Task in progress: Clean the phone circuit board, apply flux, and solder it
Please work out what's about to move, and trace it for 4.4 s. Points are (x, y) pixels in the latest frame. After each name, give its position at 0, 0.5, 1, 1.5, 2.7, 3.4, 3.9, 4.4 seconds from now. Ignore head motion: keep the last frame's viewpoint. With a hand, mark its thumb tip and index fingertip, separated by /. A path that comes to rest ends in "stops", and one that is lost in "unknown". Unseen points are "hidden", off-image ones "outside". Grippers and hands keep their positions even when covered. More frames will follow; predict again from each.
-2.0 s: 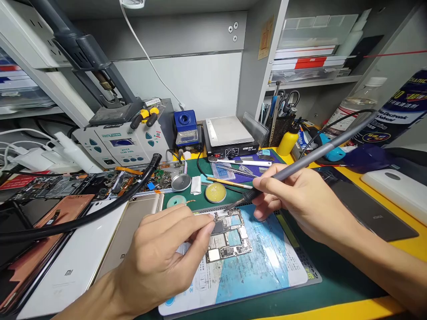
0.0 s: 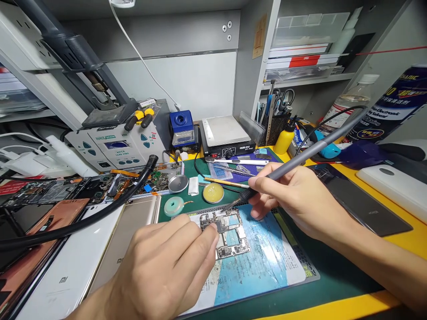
left hand: (211, 238)/(217, 233) (211, 234)/(216, 234) (213, 250)/(220, 250) (212, 252)/(221, 252) (202, 218)/(209, 224) (205, 214)/(211, 222) (202, 214)/(209, 221) (198, 212)/(203, 216)
right hand: (245, 180)/(257, 191) (244, 184)/(259, 192) (239, 192)/(257, 195) (240, 190)/(257, 194) (244, 184)/(259, 188) (243, 184)/(260, 188) (246, 182)/(261, 187) (247, 172)/(253, 186)

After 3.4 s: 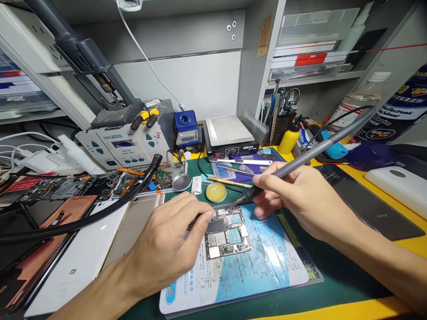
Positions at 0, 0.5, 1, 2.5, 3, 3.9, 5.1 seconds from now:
grey soldering iron: (292, 165) (293, 165) (288, 164) (293, 222) (290, 155) (279, 165) (276, 167)
left hand: (207, 213)/(213, 221) (204, 213)/(212, 220) (200, 210)/(205, 215) (208, 211)/(213, 219) (193, 204)/(200, 207) (203, 212)/(204, 207) (198, 209)/(195, 220)
right hand: (246, 184)/(263, 188) (248, 182)/(264, 187) (249, 172)/(256, 186) (233, 210)/(236, 202) (261, 153)/(254, 163) (258, 176)/(253, 177) (252, 178)/(255, 180)

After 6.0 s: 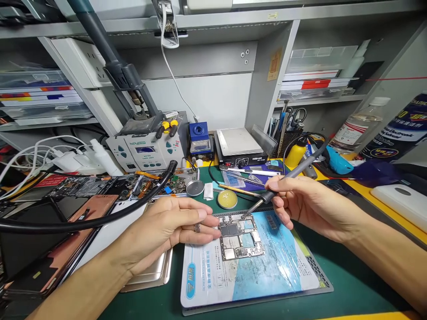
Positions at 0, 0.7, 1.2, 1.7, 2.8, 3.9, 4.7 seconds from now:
grey soldering iron: (288, 179) (285, 179) (287, 181) (291, 181) (281, 184) (283, 187) (281, 188)
small metal shield cover: (197, 228) (198, 219) (196, 223) hidden hidden hidden hidden
left hand: (209, 213)/(213, 213) (203, 200)/(212, 209) (210, 204)/(214, 207) (217, 209)/(216, 215) (218, 211)/(215, 213) (219, 216)/(220, 217) (220, 218)/(222, 219)
right hand: (266, 185)/(271, 191) (266, 184)/(272, 192) (269, 191)/(264, 189) (273, 199)/(266, 196) (257, 189)/(269, 207) (260, 197)/(265, 204) (261, 200)/(262, 204)

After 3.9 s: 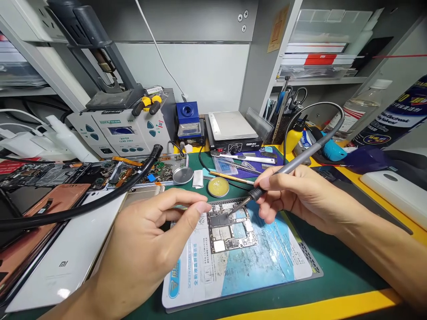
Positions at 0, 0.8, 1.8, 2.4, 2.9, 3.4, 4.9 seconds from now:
grey soldering iron: (282, 172) (280, 174) (282, 173) (286, 168) (285, 169) (286, 168) (292, 171)
left hand: (208, 206)/(209, 207) (209, 208)/(211, 210) (210, 209)/(217, 213) (221, 207)/(213, 201) (207, 213)/(215, 212) (209, 212)/(216, 213) (212, 210)/(213, 209)

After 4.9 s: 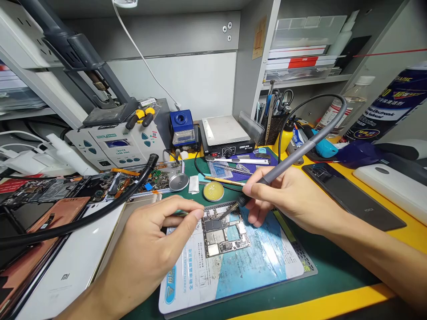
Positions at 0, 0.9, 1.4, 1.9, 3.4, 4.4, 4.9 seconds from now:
grey soldering iron: (276, 172) (275, 173) (275, 173) (276, 173) (260, 163) stops
left hand: (204, 214)/(206, 214) (203, 214)/(207, 214) (203, 214)/(204, 216) (204, 215)/(203, 217) (206, 201)/(203, 211) (208, 196)/(205, 204) (206, 196)/(203, 204)
right hand: (237, 191)/(248, 196) (237, 192)/(248, 195) (239, 191)/(250, 195) (237, 192)/(248, 196) (233, 180)/(251, 188) (234, 176)/(252, 184) (234, 176)/(253, 185)

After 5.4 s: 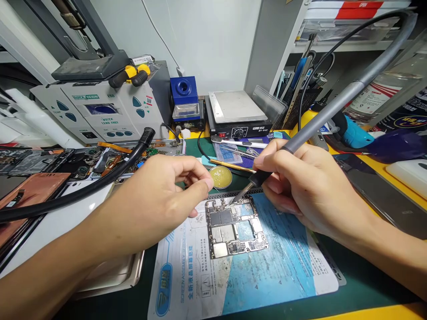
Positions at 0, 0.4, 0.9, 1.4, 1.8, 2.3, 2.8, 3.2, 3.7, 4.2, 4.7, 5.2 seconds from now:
right hand: (254, 158)/(278, 172) (255, 160)/(277, 173) (253, 159)/(274, 173) (251, 160)/(275, 174) (253, 160)/(276, 173) (253, 162)/(275, 172) (255, 160)/(268, 172) (255, 159)/(270, 173) (255, 161)/(273, 174) (255, 160)/(268, 172) (255, 158)/(276, 171) (255, 157)/(276, 168)

